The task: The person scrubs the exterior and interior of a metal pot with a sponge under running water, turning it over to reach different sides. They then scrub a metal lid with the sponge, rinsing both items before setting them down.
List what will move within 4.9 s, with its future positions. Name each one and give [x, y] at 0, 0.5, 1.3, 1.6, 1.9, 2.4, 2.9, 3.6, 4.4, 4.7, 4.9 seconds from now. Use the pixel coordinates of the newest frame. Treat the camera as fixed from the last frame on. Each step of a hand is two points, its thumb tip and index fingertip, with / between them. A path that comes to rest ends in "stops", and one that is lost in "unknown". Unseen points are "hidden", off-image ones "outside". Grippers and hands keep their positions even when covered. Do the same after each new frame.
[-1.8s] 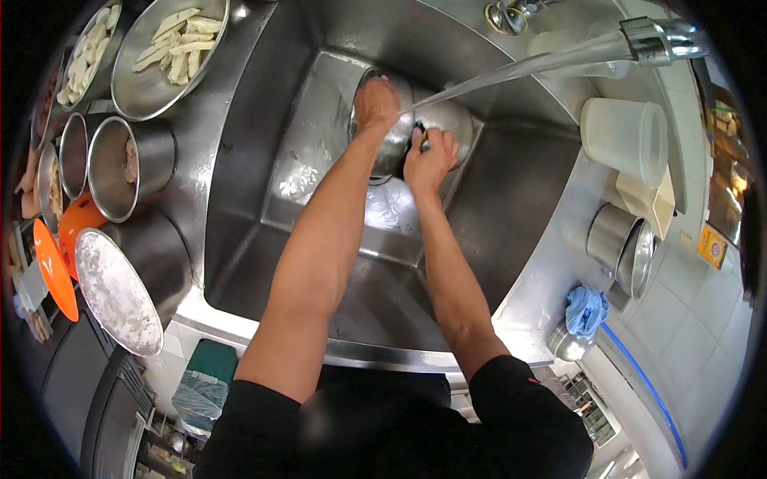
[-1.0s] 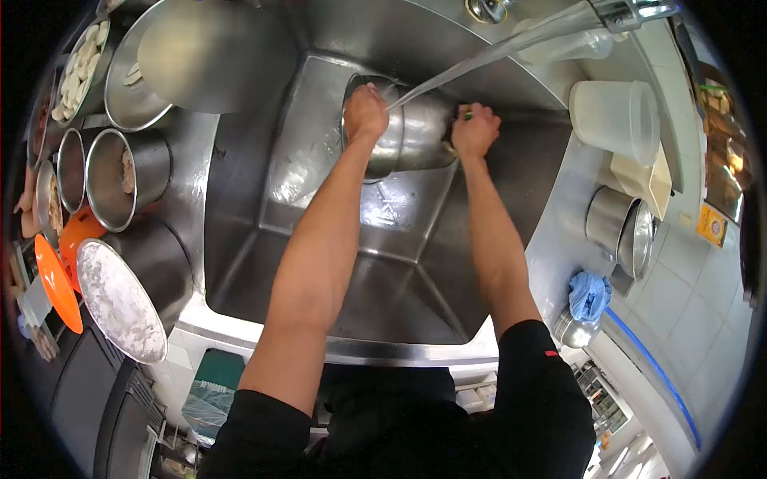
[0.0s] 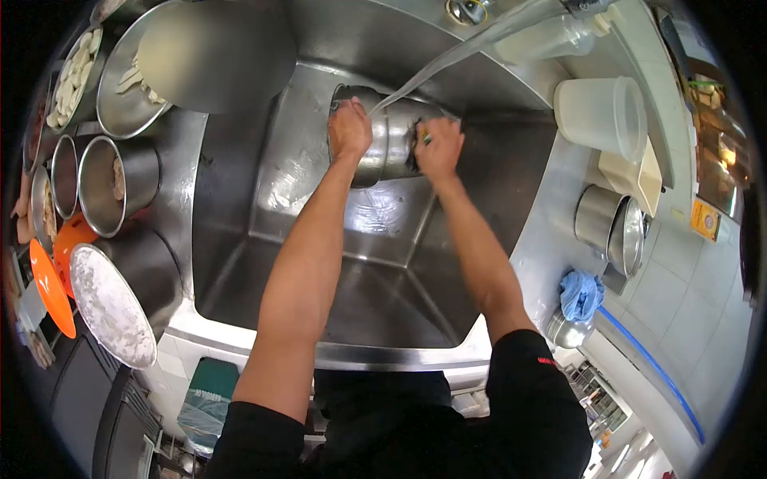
stainless steel pot: [388, 139] [387, 140] [390, 145] [395, 141] [411, 146] [398, 153] [402, 153] [402, 155] [403, 137] [405, 129] [407, 130]
dark scouring sponge: [421, 143] [419, 131] [449, 131] [407, 147] [379, 133] [353, 112] [362, 141] [367, 131] [376, 107] [365, 147] [374, 129]
left hand: [355, 98]/[354, 112] [357, 105]/[355, 117] [361, 104]/[359, 116] [370, 95]/[373, 103] [375, 95]/[379, 98] [344, 110]/[353, 113] [337, 106]/[348, 106] [344, 103]/[356, 105] [366, 90]/[377, 97] [362, 80]/[368, 88] [363, 81]/[366, 91]
right hand: [422, 132]/[427, 129] [424, 118]/[432, 116] [448, 125]/[460, 125] [405, 143]/[416, 142] [375, 133]/[383, 124] [354, 106]/[357, 93] [363, 152]/[365, 137] [361, 135]/[366, 123] [375, 97]/[384, 91] [364, 143]/[375, 135] [371, 135]/[382, 124]

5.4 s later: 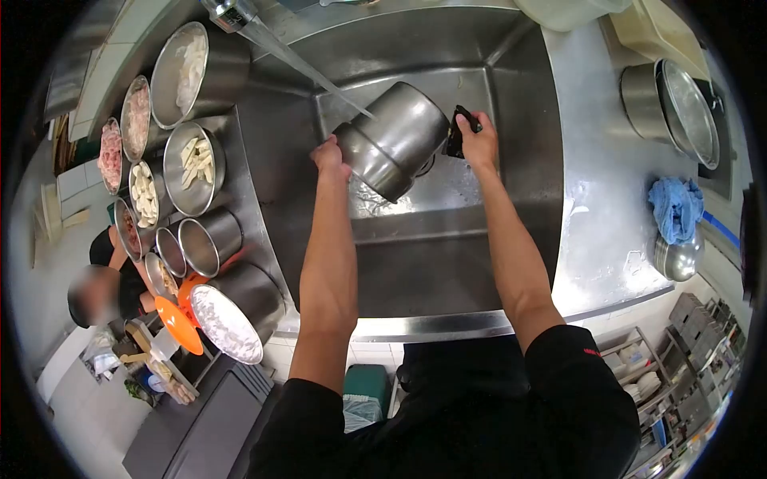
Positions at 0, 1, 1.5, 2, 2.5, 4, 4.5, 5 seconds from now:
stainless steel pot: [393, 139] [415, 142] [416, 147] [418, 148] [425, 128] [413, 134] stops
dark scouring sponge: [460, 131] [379, 184] [402, 203] [472, 152] [471, 151] [416, 76] [371, 170] [366, 143]
left hand: [330, 134]/[331, 139] [420, 153]/[423, 104] [414, 147]/[414, 101] [435, 109]/[408, 89] [420, 144]/[379, 108] [362, 148]/[365, 143] [352, 154]/[383, 143] [357, 111]/[349, 122]
right hand: [458, 116]/[469, 116] [388, 196]/[385, 180] [411, 203]/[406, 195] [474, 130]/[459, 134] [485, 129]/[482, 128] [394, 70]/[408, 50] [349, 151]/[368, 134] [406, 117]/[415, 88]

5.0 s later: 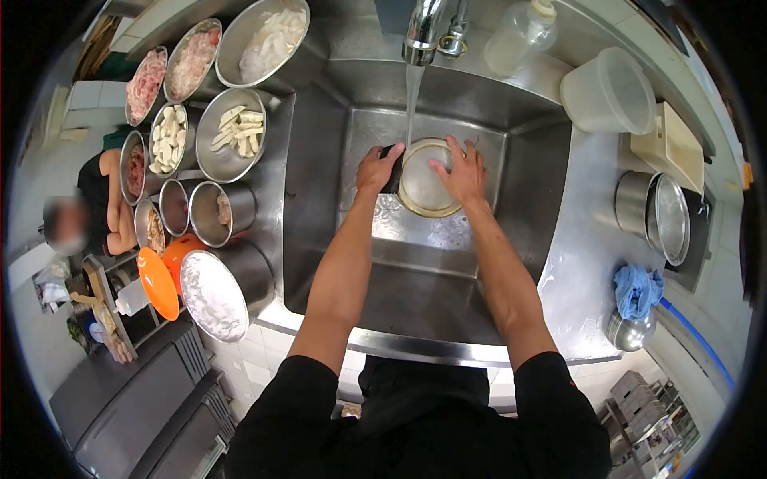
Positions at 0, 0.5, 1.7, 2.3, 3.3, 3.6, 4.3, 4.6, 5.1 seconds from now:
stainless steel pot: [431, 177] [424, 183] [427, 168] [435, 161] [445, 159] [432, 151] [405, 175] [403, 179] [400, 187]
dark scouring sponge: [392, 170] [389, 184] [398, 143] [406, 136] [414, 176] [396, 146] [376, 182] [377, 155] [369, 206]
left hand: [396, 141]/[381, 146] [383, 168]/[379, 172] [403, 132]/[398, 134] [404, 127]/[399, 129] [420, 157]/[412, 154] [403, 133]/[394, 134] [372, 165]/[370, 166] [379, 145]/[377, 148] [369, 184]/[367, 184]
right hand: [436, 161]/[452, 139] [418, 179]/[418, 150] [428, 165]/[422, 144] unknown

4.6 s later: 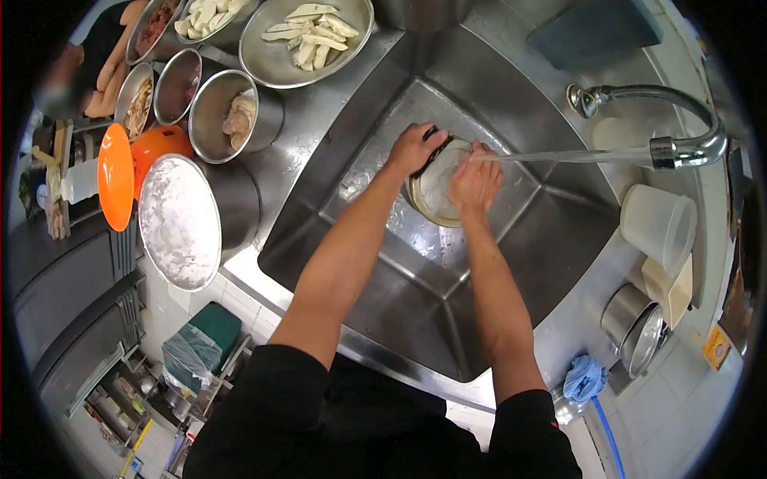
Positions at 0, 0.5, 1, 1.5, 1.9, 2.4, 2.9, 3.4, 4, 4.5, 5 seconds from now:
dark scouring sponge: [433, 144] [399, 192] [412, 160] [420, 168] [410, 190] [408, 200] [410, 156] [419, 157] [405, 172] [405, 182] [406, 200]
left hand: [443, 136]/[436, 137] [413, 170]/[407, 167] [425, 143]/[417, 147] [436, 152]/[422, 155] [421, 174]/[409, 170] [407, 179]/[399, 178] [419, 137]/[407, 139] [433, 145]/[424, 149] [419, 151]/[411, 158] [412, 163]/[404, 163] [410, 178]/[400, 174]
right hand: [464, 160]/[477, 143] [457, 164]/[463, 155] [457, 164]/[462, 157] [457, 166]/[463, 160] [459, 164]/[464, 156] [460, 156]/[470, 145] [445, 155]/[465, 138] [444, 162]/[460, 144] [445, 158]/[458, 141] [444, 163]/[457, 146] [452, 156]/[465, 140]

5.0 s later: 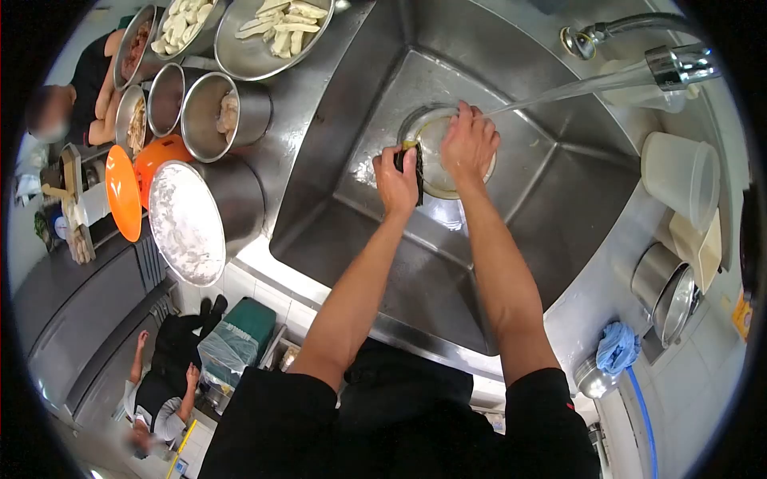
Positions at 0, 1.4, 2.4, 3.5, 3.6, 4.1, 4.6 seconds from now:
stainless steel pot: [447, 151] [456, 143] [449, 146] [459, 145] [454, 145] [461, 148] [464, 157]
dark scouring sponge: [412, 170] [437, 113] [428, 109] [430, 128] [442, 106] [443, 117] [428, 151]
left hand: [413, 147]/[402, 145] [447, 99]/[438, 104] [435, 88]/[421, 98] [437, 107]/[428, 107] [450, 91]/[441, 95] [444, 102]/[433, 106] [435, 130]/[427, 128]
right hand: [454, 119]/[464, 101] [462, 136]/[485, 115] [455, 136]/[476, 115] [466, 131]/[487, 108] [464, 135]/[485, 112] [468, 138]/[487, 115] [470, 142]/[486, 119]

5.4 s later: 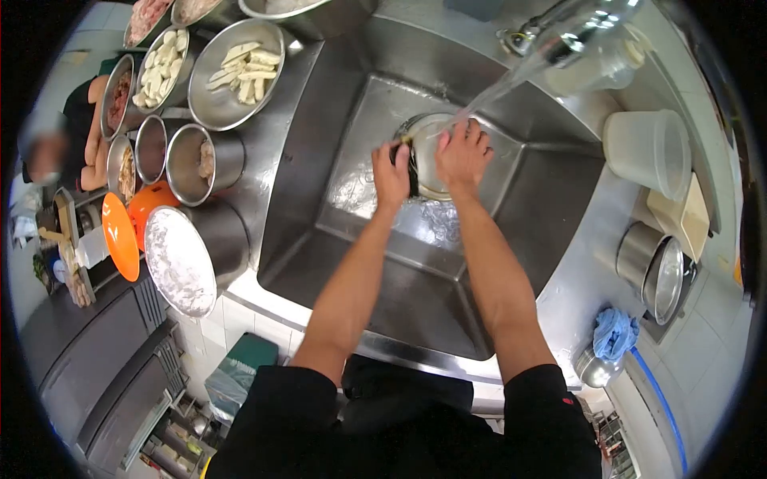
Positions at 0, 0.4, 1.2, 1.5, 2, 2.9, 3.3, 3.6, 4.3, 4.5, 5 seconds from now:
stainless steel pot: [441, 156] [439, 160] [434, 163] [428, 164] [428, 164] [427, 165] [435, 161] [434, 162] [427, 173] stops
dark scouring sponge: [407, 165] [405, 160] [400, 165] [389, 180] [397, 130] [405, 146] [396, 164] [415, 142] [401, 164] [435, 141] [433, 147]
left hand: [407, 147]/[401, 145] [410, 144]/[405, 145] [396, 139]/[392, 140] [385, 157]/[383, 159] [396, 115]/[391, 122] [404, 126]/[397, 127] [396, 144]/[393, 143] [411, 129]/[405, 127] [403, 146]/[402, 140] [447, 126]/[445, 121] [443, 137]/[438, 128]
right hand: [441, 137]/[461, 117] [443, 135]/[456, 118] [434, 140]/[441, 118] [430, 141]/[438, 119] [433, 141]/[440, 119] [429, 142]/[435, 121] [439, 137]/[445, 115] [439, 137]/[446, 117] [429, 146]/[434, 123] [445, 143]/[453, 116] [451, 143]/[459, 117]

